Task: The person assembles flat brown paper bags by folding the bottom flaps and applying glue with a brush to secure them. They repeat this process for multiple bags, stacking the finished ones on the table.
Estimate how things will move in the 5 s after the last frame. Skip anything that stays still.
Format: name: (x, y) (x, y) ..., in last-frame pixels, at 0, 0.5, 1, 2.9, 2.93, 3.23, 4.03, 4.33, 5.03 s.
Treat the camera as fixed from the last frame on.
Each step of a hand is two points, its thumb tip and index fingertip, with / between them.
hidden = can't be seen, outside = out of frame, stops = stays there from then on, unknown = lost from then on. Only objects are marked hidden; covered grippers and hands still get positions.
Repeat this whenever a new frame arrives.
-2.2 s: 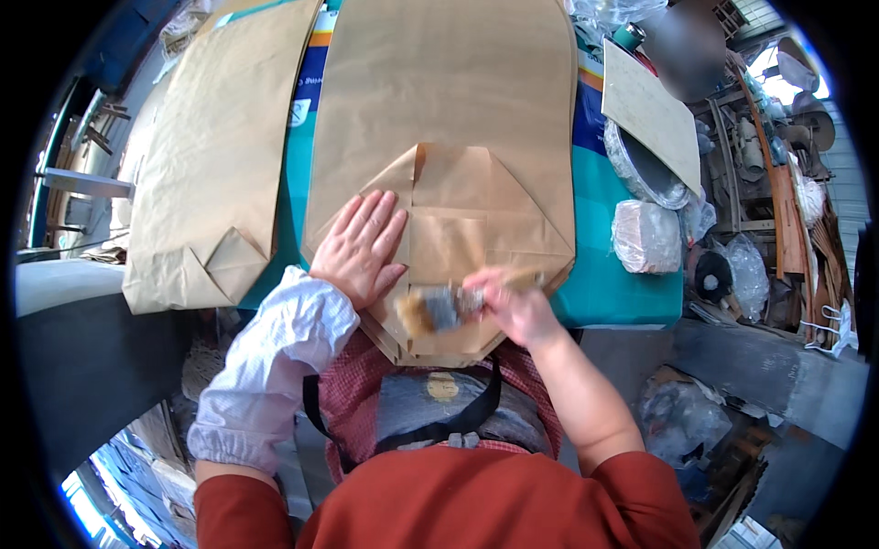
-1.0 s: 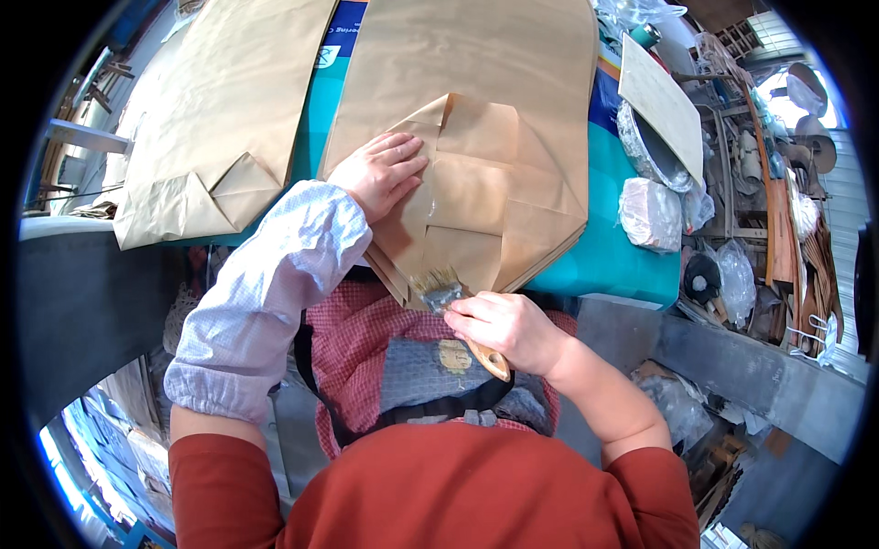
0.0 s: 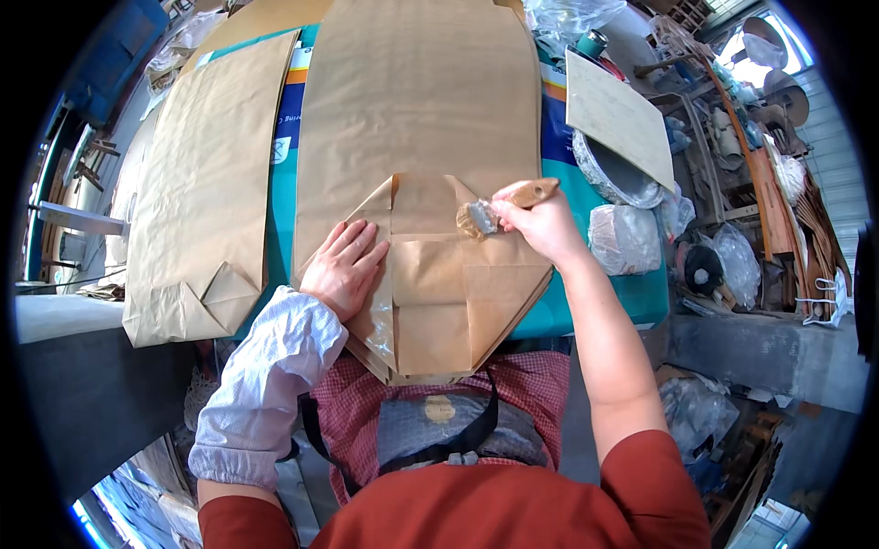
wooden-handled glue brush: (505, 206) (401, 208) (594, 222) (627, 236) stops
brown paper bag: (419, 165) (419, 165) (419, 165) (414, 166) (414, 167) (411, 174) (412, 158) (381, 113) (205, 189)
left hand: (368, 268)/(381, 242) (370, 273)/(367, 251) (362, 272)/(362, 254) (357, 296)/(348, 291) (359, 287)/(348, 285) (370, 273)/(353, 270) (394, 320)/(379, 251) (373, 255)/(370, 243) (194, 335)/(186, 295)
right hand: (494, 201)/(493, 202) (393, 201)/(394, 200) (589, 224)/(591, 201) (489, 291)/(500, 292) (486, 286)/(498, 287) (467, 271)/(490, 274) (455, 297)/(476, 235) (471, 266)/(473, 233) (468, 269)/(462, 252)

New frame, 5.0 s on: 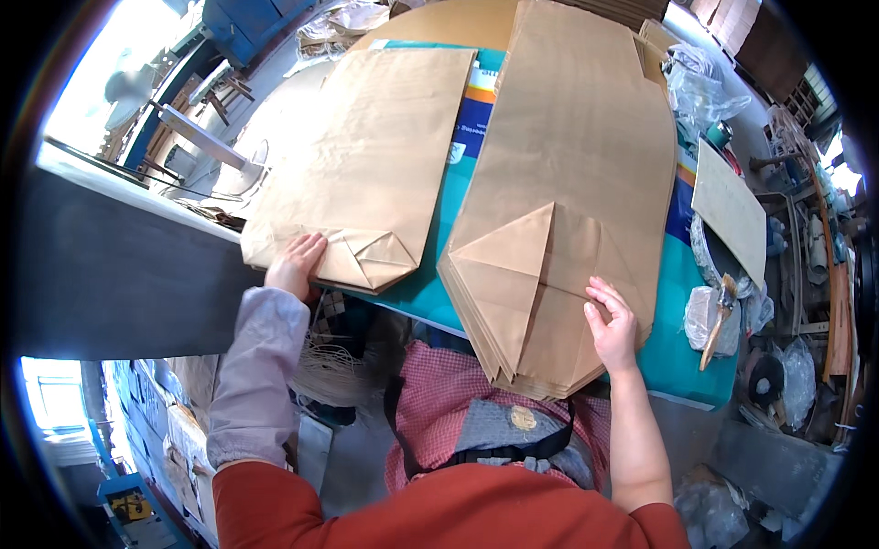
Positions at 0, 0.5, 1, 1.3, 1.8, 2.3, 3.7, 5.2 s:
brown paper bag: (566, 206) (572, 212) (573, 217) (575, 220) (573, 217) (579, 219) (585, 228) (573, 212)
left hand: (314, 278)/(322, 240) (496, 265)/(488, 239) (475, 268)/(473, 273) (529, 344)/(544, 283) (517, 258)/(519, 237) (525, 260)/(524, 244) (516, 272)/(515, 269) (496, 314)/(504, 253)
right hand: (589, 308)/(589, 292) (615, 303)/(625, 286) (624, 307)/(622, 304) (534, 349)/(560, 287) (595, 309)/(597, 303) (521, 279)/(521, 283) (667, 419)/(673, 426) (593, 334)/(603, 288)

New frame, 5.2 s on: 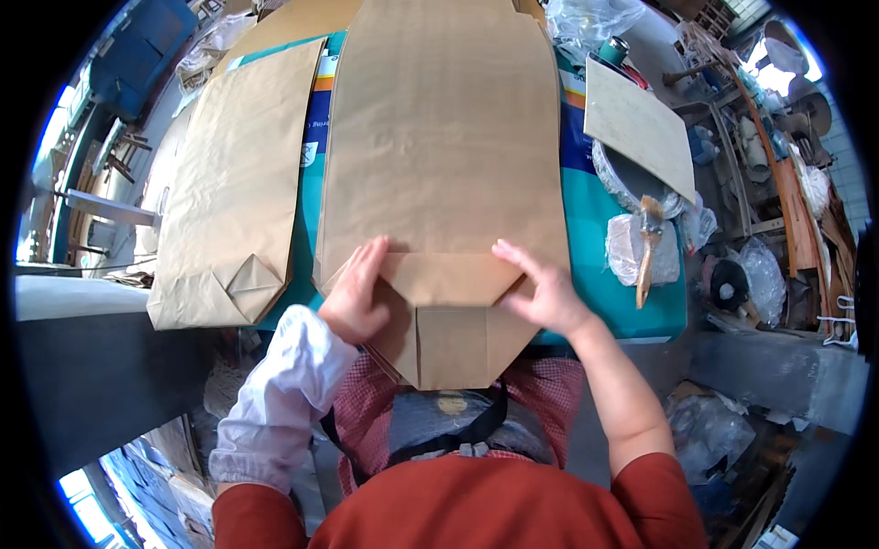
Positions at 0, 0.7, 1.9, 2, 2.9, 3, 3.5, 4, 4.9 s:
wooden-handled glue brush: (648, 247) (648, 247) (648, 247) (648, 247) (648, 247) (651, 249) (677, 192) (690, 189) (535, 283)
left hand: (390, 305)/(381, 241) (378, 245)/(396, 234) (367, 276)/(371, 261) (365, 282)/(375, 250) (393, 276)/(383, 271) (394, 270)/(384, 264) (378, 333)/(376, 301) (410, 325)/(399, 227) (422, 326)/(405, 233)
right hand: (501, 299)/(500, 247) (403, 255)/(411, 256) (531, 294)/(516, 260) (534, 278)/(519, 249) (649, 266)/(646, 254) (651, 279)/(647, 266) (674, 183)/(673, 187) (708, 179)/(701, 177) (528, 276)/(530, 277)

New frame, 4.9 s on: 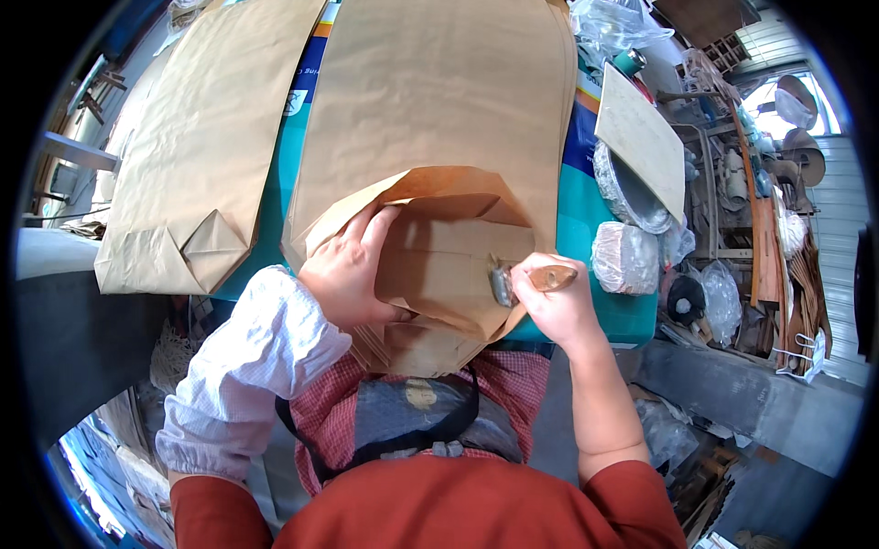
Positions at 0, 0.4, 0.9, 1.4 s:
wooden-handled glue brush: (526, 280) (467, 268) (558, 251) (466, 260)
left hand: (398, 313)/(390, 208) (371, 309)/(354, 272) (369, 252)/(363, 249) (384, 234)/(370, 225)
right hand: (519, 271)/(521, 274) (463, 284)/(450, 262) (560, 241)/(552, 248) (451, 253)/(455, 258)

